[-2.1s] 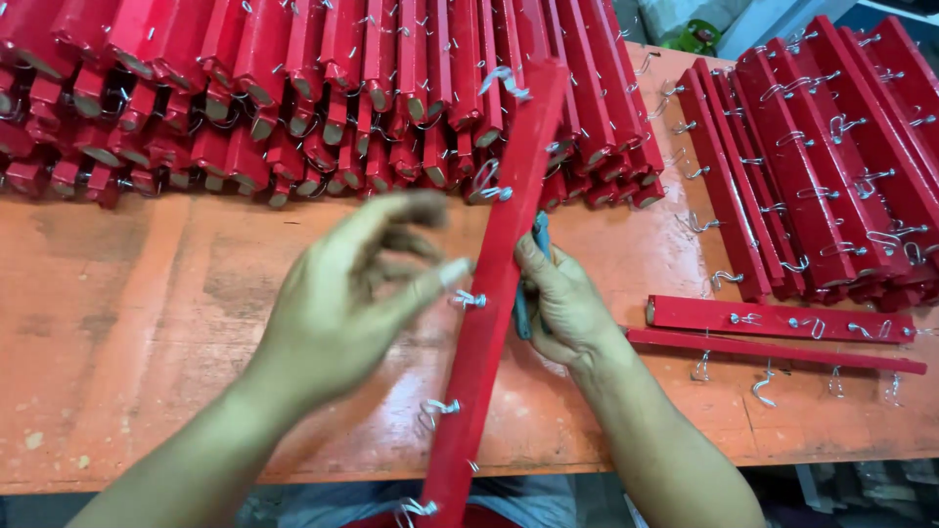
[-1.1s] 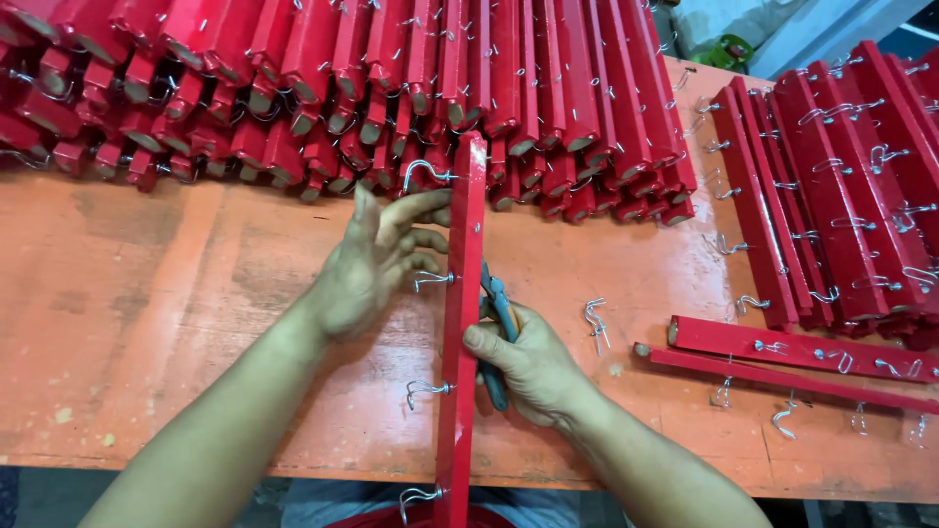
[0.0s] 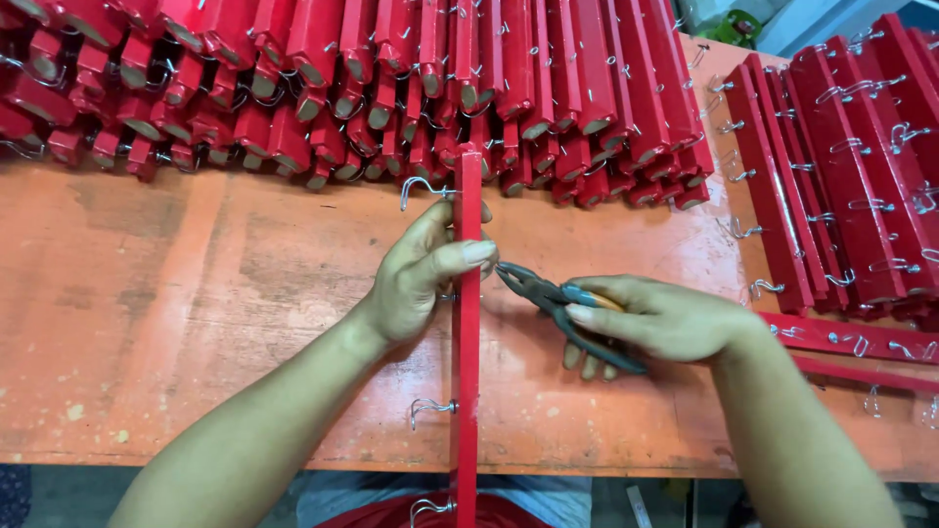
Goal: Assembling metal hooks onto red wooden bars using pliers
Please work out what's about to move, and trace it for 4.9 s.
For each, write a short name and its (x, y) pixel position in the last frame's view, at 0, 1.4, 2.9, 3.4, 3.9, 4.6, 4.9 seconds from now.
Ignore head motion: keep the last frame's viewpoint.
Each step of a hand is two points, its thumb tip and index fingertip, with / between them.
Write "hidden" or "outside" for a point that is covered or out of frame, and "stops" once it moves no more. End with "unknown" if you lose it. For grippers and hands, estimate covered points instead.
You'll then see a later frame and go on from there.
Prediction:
red wooden bar with metal hooks: (467, 345) (473, 345) (455, 333) (481, 345) (502, 344) (509, 347) (511, 348)
pliers with teal and orange handles: (560, 305) (563, 320) (504, 355) (536, 316) (545, 290) (552, 288) (555, 291)
left hand: (483, 248)/(488, 219) (502, 261)/(497, 222) (471, 235)/(472, 213) (493, 219)/(490, 181) (503, 207)/(481, 144) (477, 205)/(492, 175) (504, 201)/(503, 178)
right hand: (573, 316)/(542, 320) (581, 325)/(552, 338) (525, 332)/(518, 405) (543, 313)/(523, 336) (507, 318)/(502, 274) (525, 335)/(512, 277) (518, 337)/(521, 293)

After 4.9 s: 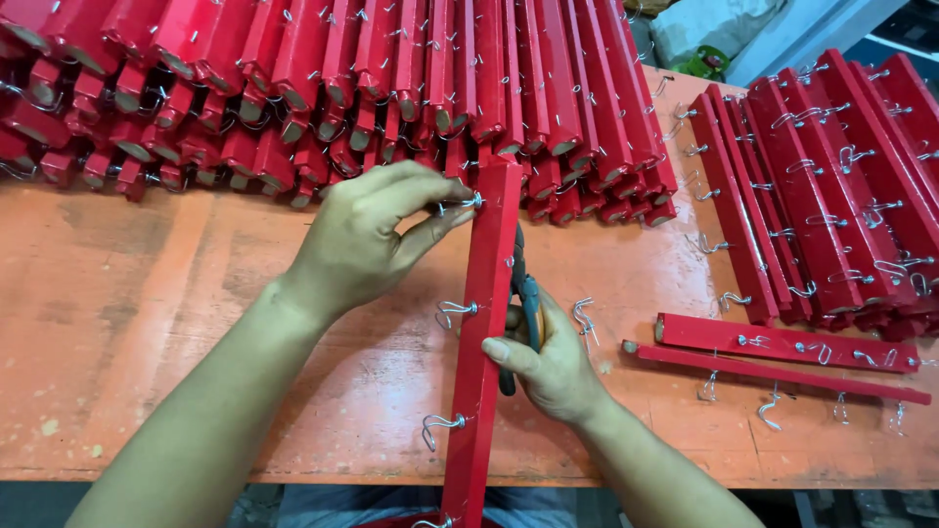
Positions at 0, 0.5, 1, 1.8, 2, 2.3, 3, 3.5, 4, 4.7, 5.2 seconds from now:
red wooden bar with metal hooks: (480, 355) (469, 352) (466, 352) (457, 357) (454, 356) (458, 356) (459, 360) (452, 369) (454, 368) (460, 355) (453, 353)
pliers with teal and orange handles: (521, 299) (511, 289) (501, 294) (497, 297) (495, 296) (493, 301) (500, 299) (491, 309) (556, 280) (550, 252) (540, 258)
left hand: (466, 213)/(463, 192) (453, 211)/(452, 206) (438, 219)/(446, 205) (426, 102)/(486, 173) (434, 104)/(476, 175) (459, 124)/(476, 183) (476, 142)/(490, 177) (455, 133)/(498, 189) (471, 171)/(476, 202) (487, 176)/(481, 207) (473, 171)/(469, 208)
right hand: (485, 342)/(490, 303) (458, 349)/(483, 313) (453, 354)/(475, 301) (454, 380)/(471, 315) (452, 383)/(472, 315) (450, 388)/(469, 319) (470, 371)/(486, 324) (464, 381)/(477, 335) (568, 284)/(541, 299) (564, 258)/(543, 278) (542, 227)/(549, 299)

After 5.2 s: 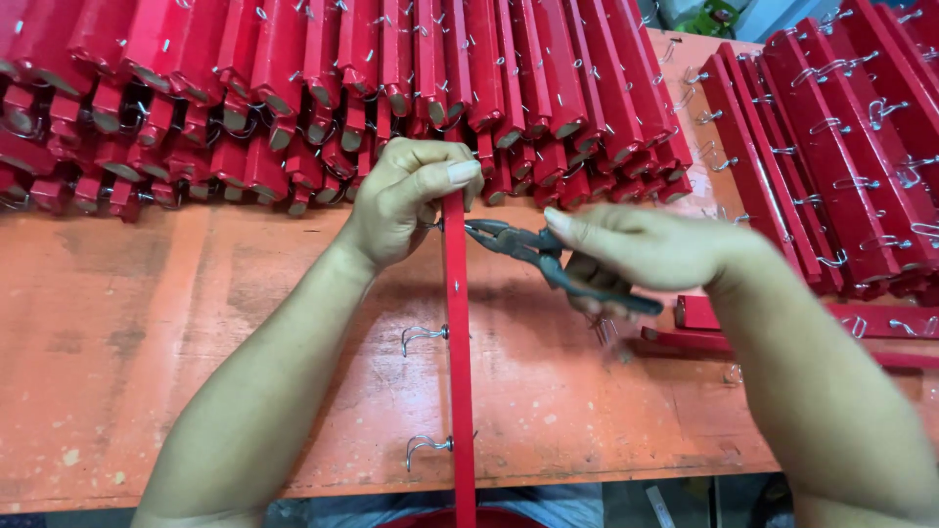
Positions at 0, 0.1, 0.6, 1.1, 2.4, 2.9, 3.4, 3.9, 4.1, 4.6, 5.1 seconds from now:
red wooden bar with metal hooks: (459, 364) (459, 363) (467, 367) (460, 363) (460, 317) (467, 322) (474, 316) (480, 319) stops
pliers with teal and orange handles: (546, 255) (537, 270) (505, 308) (497, 319) (494, 298) (515, 325) stops
left hand: (466, 168)/(466, 207) (464, 168)/(464, 206) (473, 161)/(482, 190) (405, 97)/(461, 150) (459, 238)/(458, 266) (467, 245)/(466, 271) (473, 248)/(476, 269) (478, 253)/(479, 272) (480, 255)/(479, 271) (477, 257)/(475, 275) (484, 267)/(477, 283)
right hand: (546, 222)/(558, 296) (546, 234)/(546, 303) (505, 295)/(485, 334) (460, 384)/(474, 361) (480, 333)/(491, 299) (515, 208)/(502, 221) (512, 216)/(499, 232) (508, 221)/(502, 239) (510, 222)/(501, 243) (518, 222)/(511, 224) (523, 225)/(518, 247)

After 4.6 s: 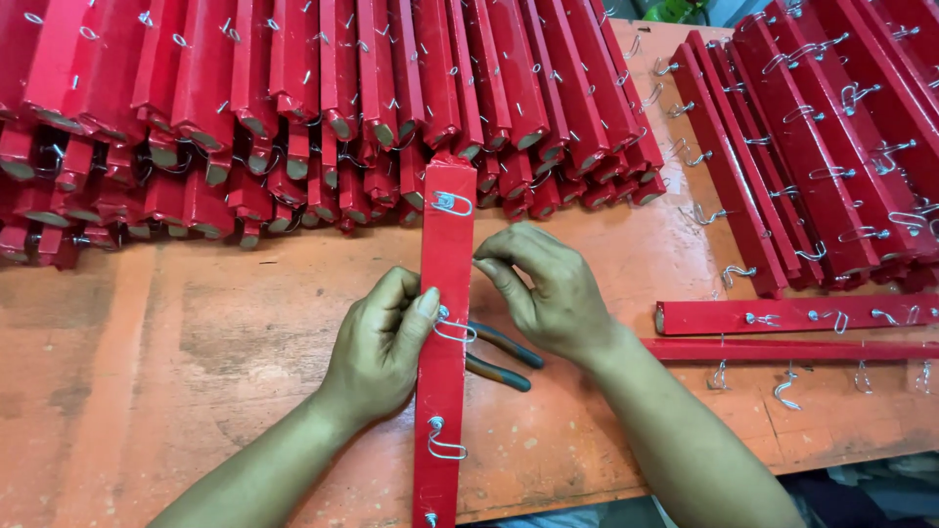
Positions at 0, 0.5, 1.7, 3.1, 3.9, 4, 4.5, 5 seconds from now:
right hand: (477, 254)/(471, 256) (485, 254)/(481, 277) (479, 268)/(473, 260) (476, 268)/(466, 252) (475, 268)/(466, 254) (480, 263)/(470, 258) (477, 260)/(475, 283) (489, 260)/(473, 256)

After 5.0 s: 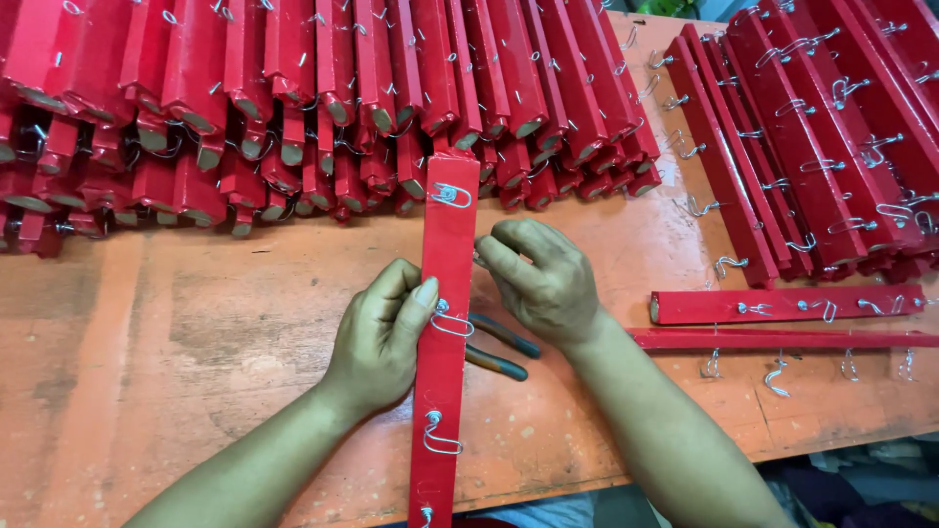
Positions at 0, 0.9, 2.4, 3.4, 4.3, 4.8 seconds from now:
red wooden bar with metal hooks: (442, 355) (441, 353) (446, 352) (353, 295) (380, 217) (375, 220)
left hand: (432, 282)/(435, 307) (430, 282)/(433, 307) (439, 283)/(437, 306) (311, 218)/(330, 246) (369, 247)/(380, 246) (361, 245)/(375, 243)
right hand: (489, 249)/(474, 245) (486, 241)/(477, 254) (481, 247)/(471, 266) (411, 415)/(413, 400) (437, 292)/(438, 313) (427, 308)/(425, 336)

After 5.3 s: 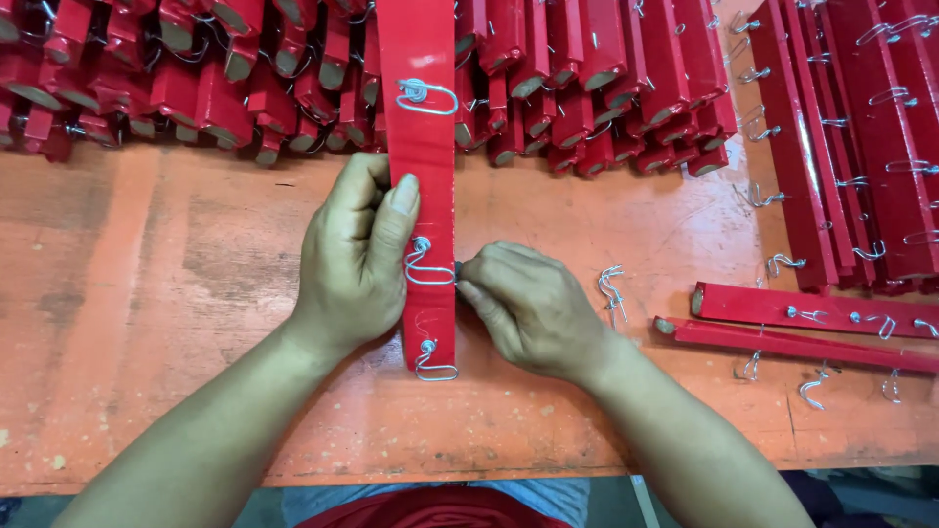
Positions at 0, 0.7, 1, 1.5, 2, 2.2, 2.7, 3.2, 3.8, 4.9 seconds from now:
right hand: (461, 284)/(457, 289) (466, 286)/(454, 279) (461, 277)/(457, 305) (470, 288)/(460, 285) (462, 289)/(452, 272) (469, 289)/(457, 276) (472, 271)/(461, 266) (480, 299)/(455, 281) (460, 285)/(442, 277) (465, 270)/(455, 295)

